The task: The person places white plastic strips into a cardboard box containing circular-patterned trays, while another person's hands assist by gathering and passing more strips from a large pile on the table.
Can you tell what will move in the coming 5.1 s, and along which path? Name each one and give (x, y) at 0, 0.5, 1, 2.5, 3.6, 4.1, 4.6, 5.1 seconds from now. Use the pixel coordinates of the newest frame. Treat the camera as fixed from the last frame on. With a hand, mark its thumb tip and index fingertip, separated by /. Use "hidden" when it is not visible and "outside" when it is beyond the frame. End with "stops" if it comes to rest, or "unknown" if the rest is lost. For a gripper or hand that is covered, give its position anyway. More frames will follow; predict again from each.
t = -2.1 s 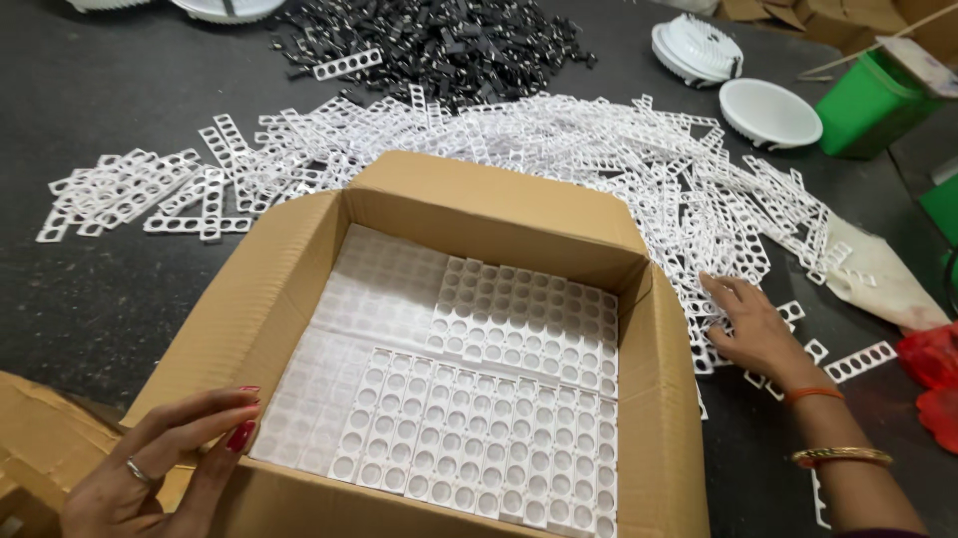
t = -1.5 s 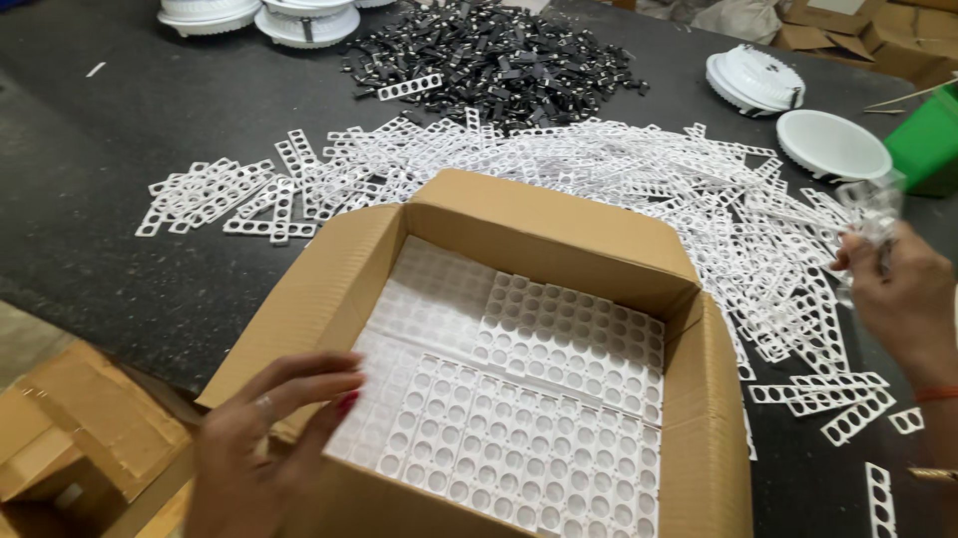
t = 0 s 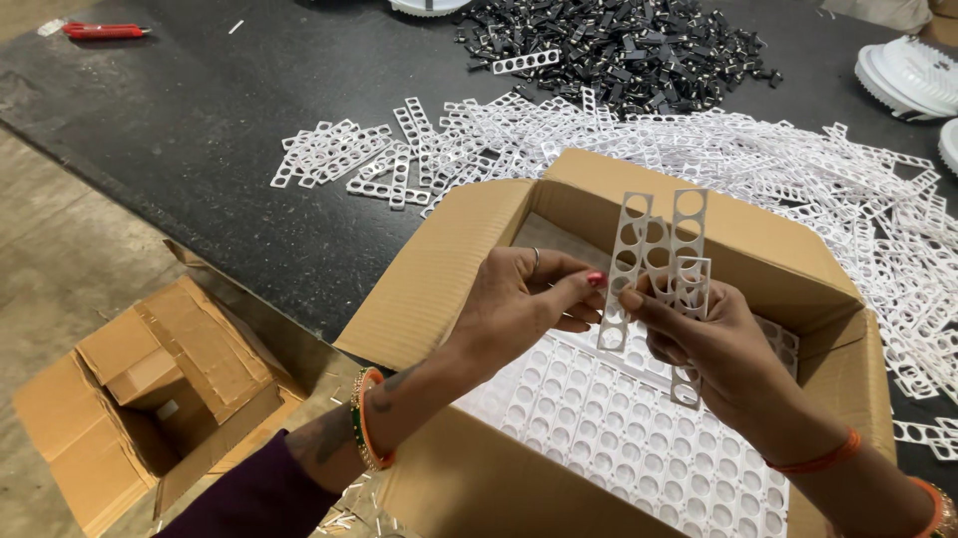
bunch of white perforated plastic strips: (686, 276) (852, 318) outside (747, 367) (925, 423) (917, 400) (795, 349) (894, 385)
white plastic strip with round holes: (624, 272) (586, 289) (580, 292) hidden (586, 292) stops
white plastic strip with round holes: hidden hidden hidden (757, 332) (572, 272) (571, 280) (588, 282) (588, 282)
white plastic strip with round holes: hidden hidden hidden hidden hidden hidden (732, 340) (544, 265)
left hand: (594, 284)/(602, 281) (565, 288)/(569, 287) (562, 293)/(566, 287) (736, 286)/(738, 279) (529, 291)/(524, 288) (521, 288)/(510, 284) (738, 354)/(742, 348) (537, 268)/(530, 257)
right hand: (638, 306)/(629, 308) (840, 284)/(789, 280) outside/(948, 342) (773, 305)/(720, 301) outside outside/(956, 331) (835, 274)/(785, 272) (934, 334)/(911, 303)

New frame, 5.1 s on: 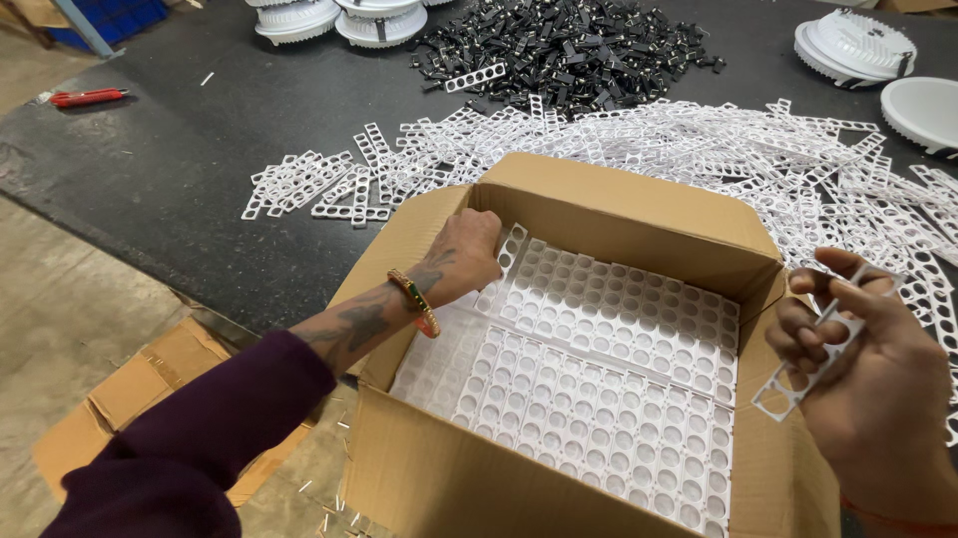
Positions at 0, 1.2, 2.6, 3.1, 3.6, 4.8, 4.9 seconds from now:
bunch of white perforated plastic strips: (820, 344) (658, 294) (493, 259) (490, 265) stops
left hand: (493, 273)/(486, 263) (600, 314)/(612, 300) (486, 248)/(487, 236) (476, 248)/(480, 242) (482, 246)/(485, 241) (474, 282)/(463, 282) (475, 283)/(465, 284)
right hand: (847, 289)/(827, 263) (673, 290)/(664, 275) (718, 308)/(693, 302) (726, 312)/(698, 308) (735, 322)/(706, 314) (762, 332)/(732, 328) (759, 333)/(729, 328)

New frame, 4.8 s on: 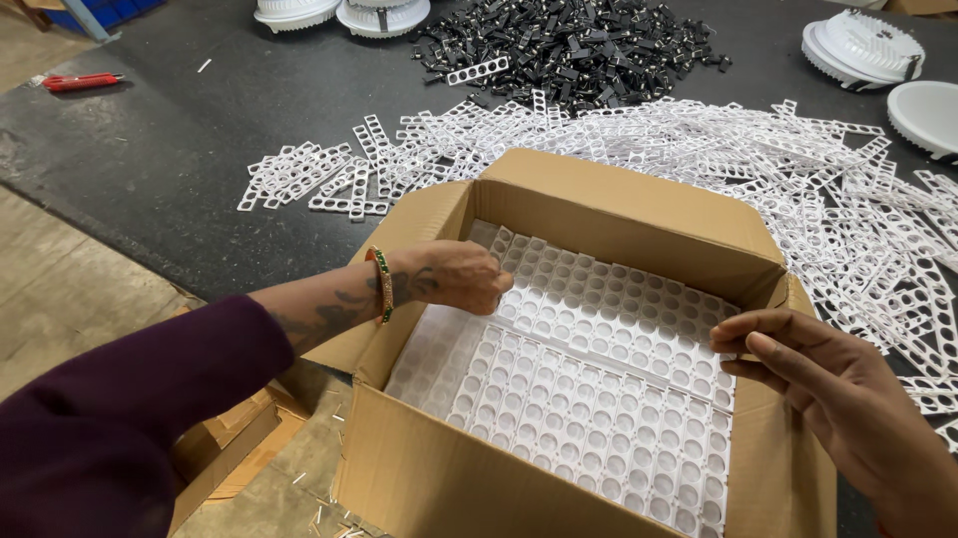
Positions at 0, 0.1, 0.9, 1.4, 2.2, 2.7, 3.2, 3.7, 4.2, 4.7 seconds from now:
bunch of white perforated plastic strips: (491, 266) (492, 266) (485, 273) (485, 271) (470, 273) (470, 273) hidden hidden hidden hidden
white plastic strip with round holes: hidden hidden hidden hidden outside (515, 343) (423, 364) (426, 372) (422, 374) (433, 377)
left hand: (470, 280)/(458, 280) (471, 281)/(460, 281) (481, 260)/(481, 256) (478, 263)/(479, 255) (439, 312)/(427, 282) (376, 326)/(371, 297) (371, 323)/(375, 305) (367, 323)/(371, 305) (369, 325)/(372, 307) (374, 325)/(378, 310)
right hand: (762, 339)/(730, 333) (758, 339)/(727, 333) (867, 383)/(849, 374) (945, 479)/(942, 483) outside (544, 351)/(521, 334) (451, 339)/(427, 343) (460, 351)/(437, 357) (450, 363)/(433, 363) (609, 223)/(590, 214)

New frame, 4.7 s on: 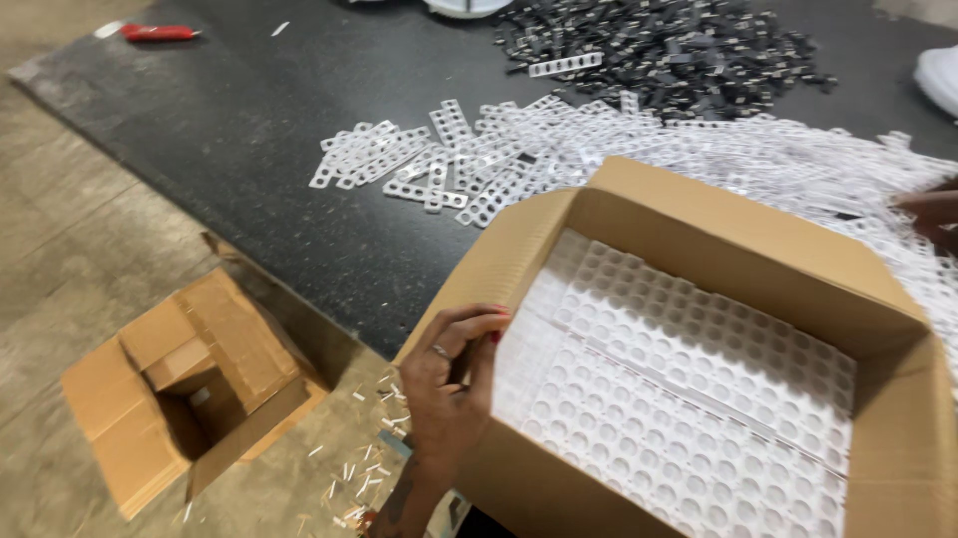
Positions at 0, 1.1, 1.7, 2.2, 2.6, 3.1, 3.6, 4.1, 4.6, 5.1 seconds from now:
white plastic strip with round holes: outside outside outside outside outside (673, 302) (531, 351) (519, 372) (505, 383) (514, 381)
left hand: (493, 335)/(502, 321) (512, 347)/(528, 327) (523, 355)/(538, 337) (526, 361)/(542, 343) (530, 363)/(543, 344) (636, 346)/(629, 311) (491, 330)/(484, 309) (485, 350)/(486, 330) (483, 346)/(484, 328) (490, 344)/(489, 327)
right hand: (762, 256)/(741, 243) outside outside outside outside (711, 277)/(692, 220) (560, 306)/(552, 293) (536, 343)/(536, 333) (520, 393)/(498, 383) (677, 334)/(650, 307)

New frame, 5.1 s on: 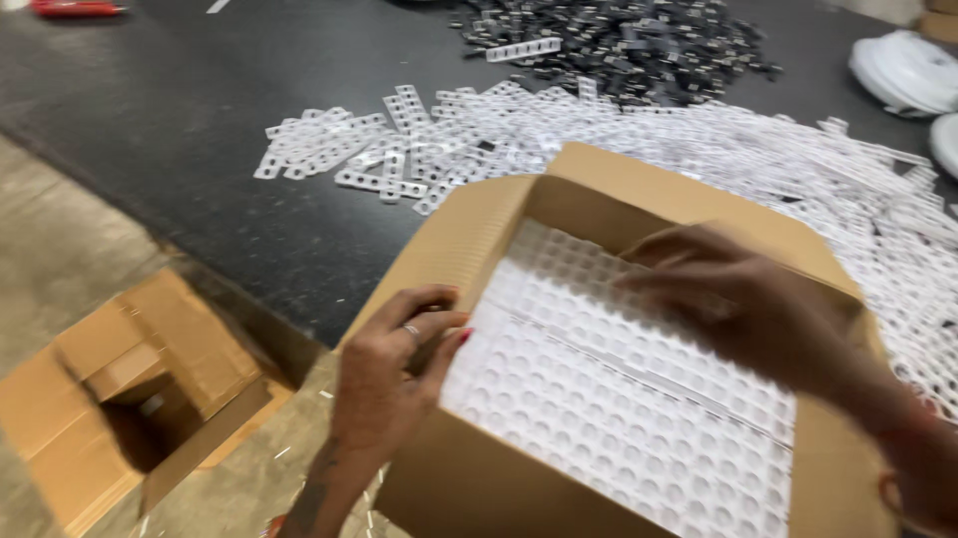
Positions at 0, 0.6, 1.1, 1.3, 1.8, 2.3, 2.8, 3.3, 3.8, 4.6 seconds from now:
white plastic strip with round holes: hidden (911, 430) (756, 351) (668, 307) (478, 331) (481, 341) (478, 351) (468, 364) stops
left hand: (462, 332)/(461, 315) (456, 337)/(460, 318) (452, 332)/(453, 315) (447, 329)/(449, 316) (444, 329)/(447, 314) (444, 329)/(447, 313) (443, 330)/(448, 315) (441, 330)/(447, 312) (447, 331)/(451, 319) (473, 322)/(476, 300)
right hand: (648, 316)/(623, 290) (916, 448)/(902, 419) (920, 328)/(922, 291) (707, 302)/(691, 257) (492, 299)/(491, 275) (493, 305)/(495, 284) (491, 316)/(503, 291) (481, 356)/(460, 345) (627, 299)/(606, 279) (906, 410)/(892, 384)

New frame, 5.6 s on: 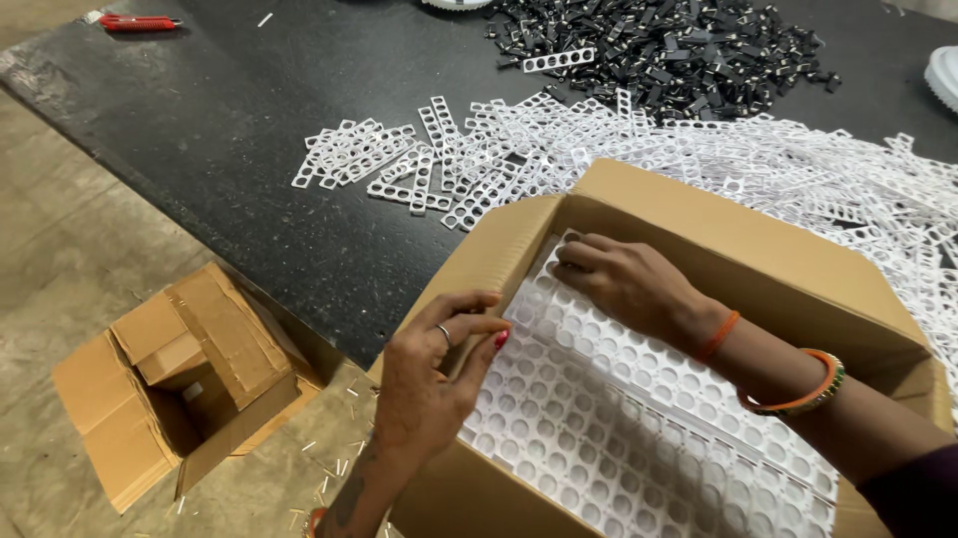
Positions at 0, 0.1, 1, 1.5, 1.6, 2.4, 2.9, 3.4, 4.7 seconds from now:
white plastic strip with round holes: (548, 276) (540, 276) (531, 293) (527, 292) (527, 292) (528, 292) (530, 294) (530, 292) (553, 295)
left hand: (500, 337)/(506, 323) (502, 337)/(505, 322) (499, 335)/(505, 322) (497, 336)/(500, 324) (497, 337)/(501, 326) (552, 454)/(471, 433) (559, 475)/(459, 452) (556, 470)/(453, 459) (564, 503)/(556, 425)
right hand: (583, 283)/(556, 269) (570, 282)/(548, 269) (548, 312)/(524, 296) (550, 298)/(524, 295) (548, 294)/(521, 293) (553, 290)/(520, 291) (543, 293)/(526, 294) (537, 321)/(525, 313) outside

